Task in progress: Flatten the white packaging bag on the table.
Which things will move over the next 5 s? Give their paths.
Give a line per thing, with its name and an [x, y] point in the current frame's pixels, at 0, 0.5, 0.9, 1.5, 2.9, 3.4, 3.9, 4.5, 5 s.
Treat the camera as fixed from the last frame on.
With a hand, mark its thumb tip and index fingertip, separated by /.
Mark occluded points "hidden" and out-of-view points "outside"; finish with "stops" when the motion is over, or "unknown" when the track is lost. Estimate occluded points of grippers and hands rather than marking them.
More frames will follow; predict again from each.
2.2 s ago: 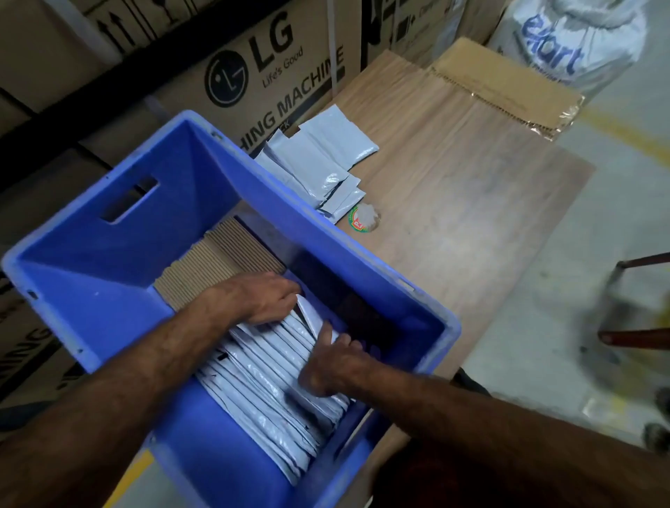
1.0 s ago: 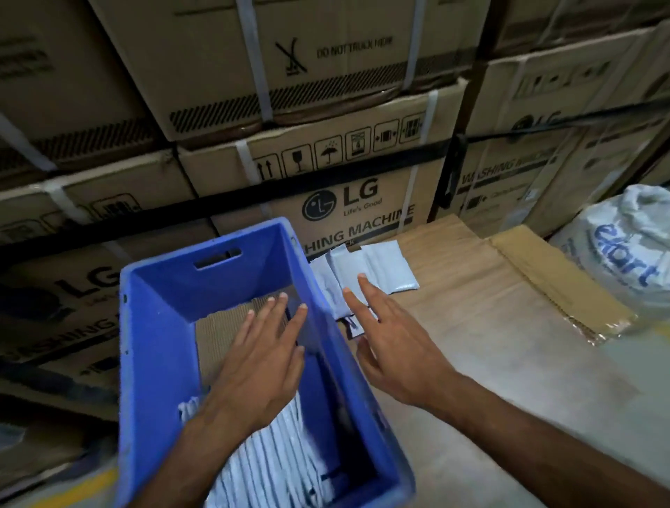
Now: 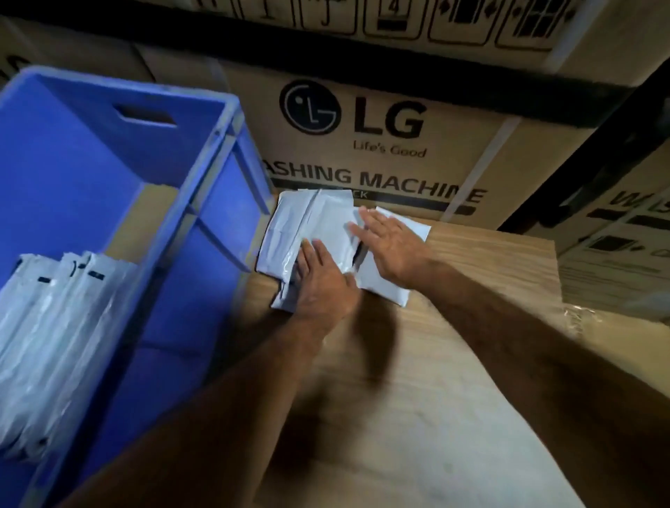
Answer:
white packaging bag: [385, 267] [341, 288] [350, 462] [349, 458] [350, 465] [346, 468] [348, 468] [354, 479] [340, 485]
left hand: [349, 273]/[313, 240] [332, 328]/[327, 289] outside/[334, 453] [327, 471]/[329, 420] [340, 505]/[348, 445] [312, 496]/[316, 435] [320, 499]/[331, 441] [294, 497]/[348, 456] [302, 496]/[317, 435]
right hand: [379, 247]/[350, 218] [381, 304]/[357, 275] outside/[371, 483] [353, 500]/[360, 439] [379, 507]/[388, 449] outside/[356, 448] outside/[365, 465] outside/[376, 458] outside/[351, 459]

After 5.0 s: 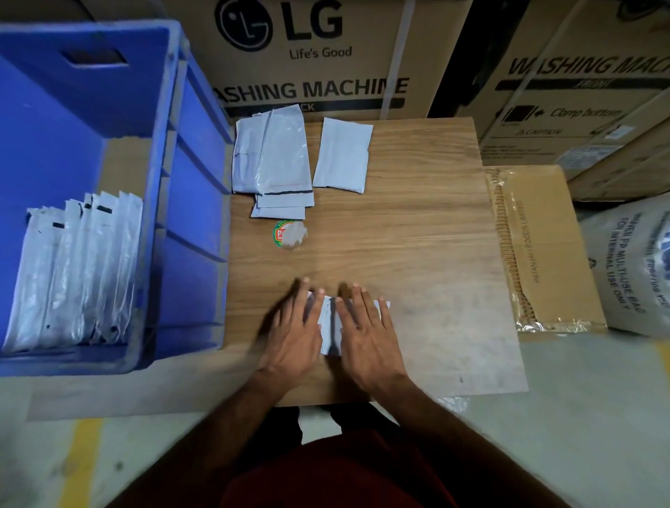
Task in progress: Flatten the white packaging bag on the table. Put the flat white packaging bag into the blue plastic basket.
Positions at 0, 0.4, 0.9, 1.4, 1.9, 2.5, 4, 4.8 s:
white packaging bag: [341, 325] [344, 323] [344, 325] [346, 328] [344, 328] [346, 320] [88, 225] [136, 262]
left hand: [315, 333]/[316, 295] [327, 338]/[322, 305] [346, 345]/[347, 309] [335, 343]/[331, 307] [319, 346]/[321, 310] [324, 344]/[323, 303] [45, 197]/[100, 197] [142, 239]/[172, 255]
right hand: [348, 336]/[344, 302] [346, 334]/[343, 301] [370, 328]/[371, 296] [363, 338]/[363, 304] [343, 351]/[341, 309] [366, 348]/[352, 304] [41, 273]/[103, 227] [114, 283]/[167, 278]

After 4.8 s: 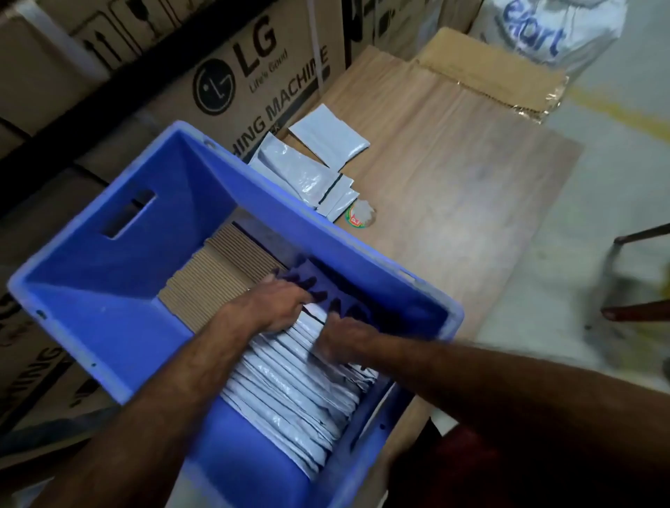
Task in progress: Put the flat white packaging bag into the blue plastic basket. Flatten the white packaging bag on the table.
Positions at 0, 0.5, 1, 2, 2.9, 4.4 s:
white packaging bag: [329, 136] [329, 136] [329, 136] [329, 136] [346, 143] [448, 222]
left hand: [299, 302]/[324, 295] [299, 316]/[320, 312] [299, 323]/[304, 289] [388, 93]/[343, 62] [375, 153]/[350, 159] [469, 243]/[443, 224]
right hand: [323, 345]/[339, 312] [331, 367]/[339, 317] [324, 366]/[331, 307] [408, 125]/[376, 92] [366, 126]/[339, 125] [479, 221]/[453, 203]

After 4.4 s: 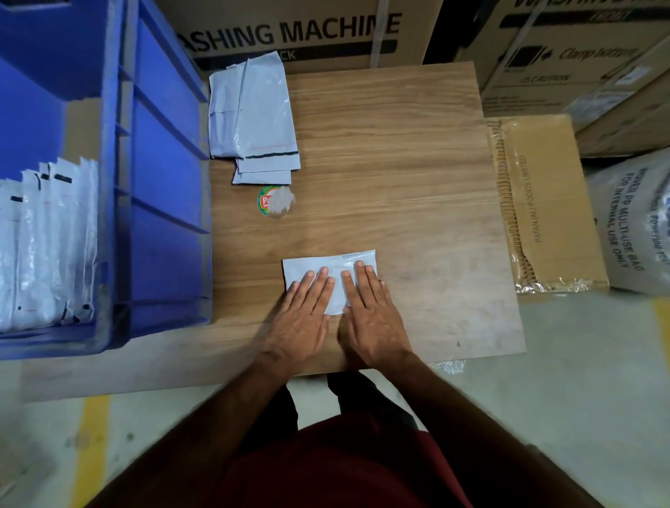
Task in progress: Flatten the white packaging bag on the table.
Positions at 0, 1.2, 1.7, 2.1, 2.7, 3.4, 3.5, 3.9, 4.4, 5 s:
left hand: [323, 315]/[324, 279] [322, 315]/[318, 280] [299, 320]/[293, 283] [319, 325]/[317, 284] [311, 317]/[323, 283] [308, 291]/[309, 254] [311, 297]/[303, 262] [309, 310]/[305, 276] [331, 316]/[327, 278] [324, 319]/[312, 279]
right hand: [349, 309]/[350, 272] [349, 313]/[353, 272] [325, 321]/[320, 280] [344, 316]/[341, 277] [349, 329]/[352, 284] [351, 303]/[346, 257] [339, 307]/[337, 262] [332, 319]/[326, 275] [353, 312]/[353, 269] [339, 316]/[337, 273]

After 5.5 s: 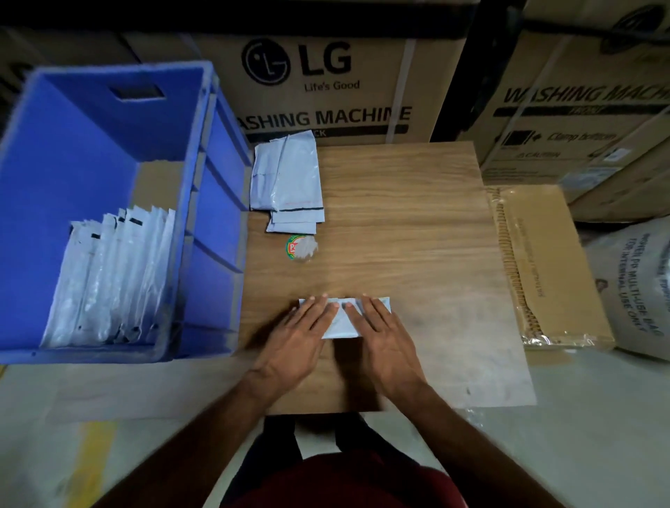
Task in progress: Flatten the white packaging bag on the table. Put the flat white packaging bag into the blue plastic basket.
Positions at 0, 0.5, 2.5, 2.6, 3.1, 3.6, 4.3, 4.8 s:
white packaging bag: [344, 317] [278, 219] [159, 264] [159, 266] [157, 270] [156, 270] hidden hidden
left hand: [319, 341]/[330, 313] [226, 254]/[260, 206] [157, 244]/[191, 253] [151, 250]/[189, 253] [144, 260]/[191, 259] [144, 260]/[181, 259] [83, 197]/[125, 172] [235, 168]/[223, 118]
right hand: [371, 341]/[352, 307] [317, 253]/[293, 202] [145, 278]/[155, 297] [139, 278]/[165, 292] [129, 286]/[186, 285] [122, 288]/[181, 285] [92, 220]/[127, 155] [297, 204]/[289, 159]

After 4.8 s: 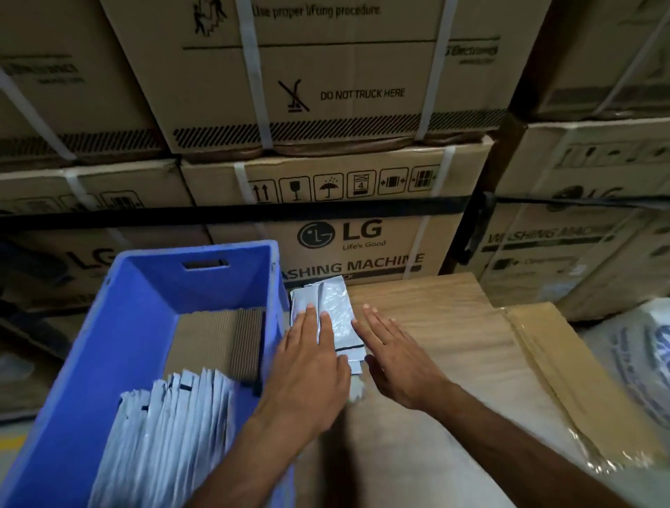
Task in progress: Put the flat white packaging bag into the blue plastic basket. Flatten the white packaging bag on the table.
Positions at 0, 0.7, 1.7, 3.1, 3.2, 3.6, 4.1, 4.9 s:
white packaging bag: [303, 302] [309, 318] [425, 481] [427, 490] [428, 490] [426, 490] [418, 489] [425, 494]
white bags with black stripe: [339, 315] [341, 325] [370, 353] stops
left hand: [344, 343]/[323, 299] [316, 343]/[300, 329] [398, 507]/[385, 464] outside/[426, 466] outside/[421, 467] outside/[391, 469] outside/[380, 479] [393, 494]/[401, 447]
right hand: [372, 357]/[358, 317] [332, 320]/[311, 304] outside/[419, 463] [461, 504]/[454, 459] [459, 506]/[451, 458] outside/[425, 467] outside/[405, 474] [442, 495]/[425, 440]

